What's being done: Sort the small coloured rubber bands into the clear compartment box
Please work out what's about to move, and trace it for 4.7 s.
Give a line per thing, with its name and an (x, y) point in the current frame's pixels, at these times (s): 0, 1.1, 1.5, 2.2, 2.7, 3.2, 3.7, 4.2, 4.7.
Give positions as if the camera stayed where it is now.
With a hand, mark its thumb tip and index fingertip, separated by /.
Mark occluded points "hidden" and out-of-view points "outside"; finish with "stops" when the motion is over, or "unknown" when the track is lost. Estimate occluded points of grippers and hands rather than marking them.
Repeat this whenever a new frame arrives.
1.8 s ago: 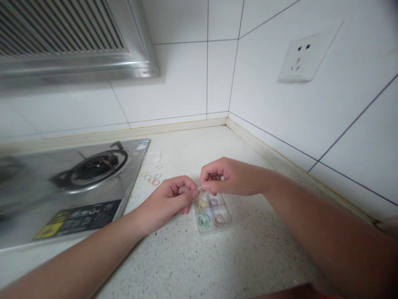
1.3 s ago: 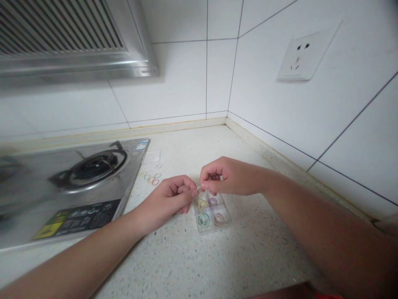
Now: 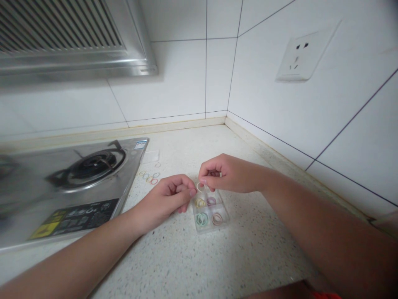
pale pink rubber band: (200, 186) (208, 188) (206, 183) (217, 217) (217, 219) hidden hidden hidden hidden
left hand: (198, 190)/(195, 195) (198, 191)/(195, 196) (198, 191)/(195, 197) (198, 192)/(195, 197) (199, 193)/(196, 198) (198, 194)/(195, 200) (194, 198)/(192, 203) (144, 158)/(143, 158) (146, 174)/(147, 176)
right hand: (202, 183)/(202, 189) (208, 183)/(211, 187) (206, 189)/(208, 187) (219, 217)/(219, 215) (218, 222)/(220, 218) (205, 178)/(216, 182) (209, 170)/(214, 173) (210, 172)/(214, 176) (211, 172)/(215, 176)

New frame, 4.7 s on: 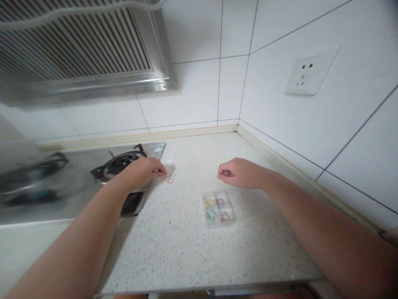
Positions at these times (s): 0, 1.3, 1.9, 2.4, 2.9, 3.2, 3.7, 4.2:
yellow rubber band: hidden hidden (172, 172) (198, 176) (203, 176) (205, 179) (206, 183) (207, 179)
yellow rubber band: hidden hidden hidden (197, 177) (203, 177) (204, 180) (205, 185) (207, 190)
left hand: (164, 174)/(164, 176) (165, 181)/(165, 181) (171, 171)/(171, 172) (195, 177)/(196, 177) (202, 176)/(200, 179) (205, 181)/(202, 184) (205, 185)/(203, 189) (208, 188)/(204, 192)
right hand: (221, 176)/(225, 181) (222, 180)/(225, 183) (222, 179)/(224, 183) (217, 181)/(216, 184) (209, 183)/(208, 183) (208, 182)/(210, 182) (211, 185)/(211, 185) (213, 180)/(213, 181)

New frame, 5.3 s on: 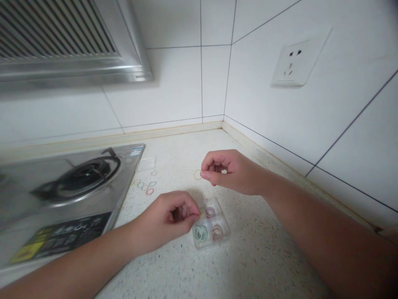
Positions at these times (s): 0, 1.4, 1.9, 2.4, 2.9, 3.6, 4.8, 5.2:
yellow rubber band: (198, 174) (197, 179) (202, 176) (194, 186) (191, 192) (193, 195) (193, 195) (194, 192)
left hand: (197, 219)/(195, 221) (191, 195)/(196, 193) (189, 195)/(197, 196) (188, 192)/(194, 194) (189, 186)/(186, 207) (192, 193)/(190, 202) (193, 197)/(192, 203) (193, 198)/(192, 201)
right hand: (200, 177)/(205, 179) (200, 182)/(203, 182) (201, 179)/(203, 179) (202, 188)/(201, 188) (201, 193)/(199, 193) (201, 197)/(196, 192) (198, 198)/(196, 194) (197, 200)/(195, 193)

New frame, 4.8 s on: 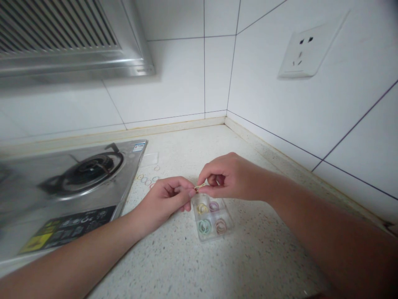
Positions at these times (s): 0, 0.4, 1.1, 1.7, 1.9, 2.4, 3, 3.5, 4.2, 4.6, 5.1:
yellow rubber band: (197, 189) (199, 186) (196, 188) (196, 187) (197, 187) (198, 187) (198, 186) (198, 185) (197, 187) (196, 188) (205, 203)
left hand: (198, 191)/(196, 197) (197, 191)/(197, 195) (197, 191)/(195, 195) (197, 190)/(195, 196) (197, 191)/(195, 196) (197, 190)/(195, 196) (197, 188)/(195, 195) (196, 188)/(194, 195) (197, 188)/(196, 195) (197, 189)/(195, 194) (203, 206)/(200, 210)
right hand: (202, 192)/(200, 188) (202, 193)/(200, 187) (202, 189)/(204, 191) (202, 189)/(205, 191) (202, 188)/(204, 191) (204, 187)/(206, 190) (204, 184)/(208, 188) (203, 183)/(207, 185) (202, 188)/(202, 188) (202, 189)/(202, 188) (201, 181)/(204, 184)

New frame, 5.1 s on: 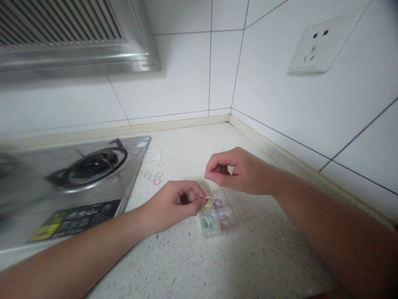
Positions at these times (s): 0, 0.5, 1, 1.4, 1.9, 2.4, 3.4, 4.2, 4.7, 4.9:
left hand: (207, 202)/(204, 207) (206, 206)/(202, 212) (203, 204)/(202, 211) (203, 209)/(206, 216) (202, 208)/(210, 208) (204, 210)/(206, 218) (193, 190)/(194, 188) (147, 172)/(149, 174) (151, 173)/(150, 173) (162, 175)/(162, 178)
right hand: (206, 178)/(209, 181) (208, 177)/(210, 180) (210, 181)/(211, 186) (209, 181)/(211, 186) (210, 181)/(211, 186) (209, 182)/(212, 187) (210, 174)/(211, 179) stops

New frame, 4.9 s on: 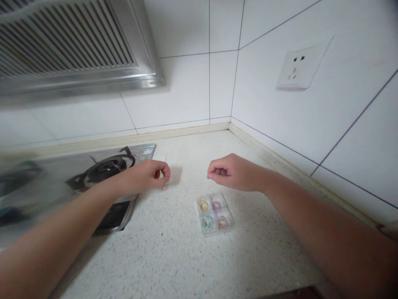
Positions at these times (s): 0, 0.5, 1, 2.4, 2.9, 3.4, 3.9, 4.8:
pale green rubber band: hidden (194, 189) (199, 189) (200, 185) (199, 182) (199, 184) (198, 190) (201, 188)
left hand: (167, 180)/(166, 182) (193, 187)/(193, 188) (200, 189)/(197, 193) (200, 183)/(198, 192) (199, 183)/(196, 192) (202, 187)/(196, 190) (201, 187)/(199, 192) (204, 192)/(198, 197)
right hand: (210, 178)/(212, 181) (201, 189)/(203, 190) (203, 189)/(204, 190) (205, 187)/(205, 188) (202, 187)/(205, 186) (201, 189)/(204, 187) (203, 181)/(206, 185) (203, 185)/(205, 187)

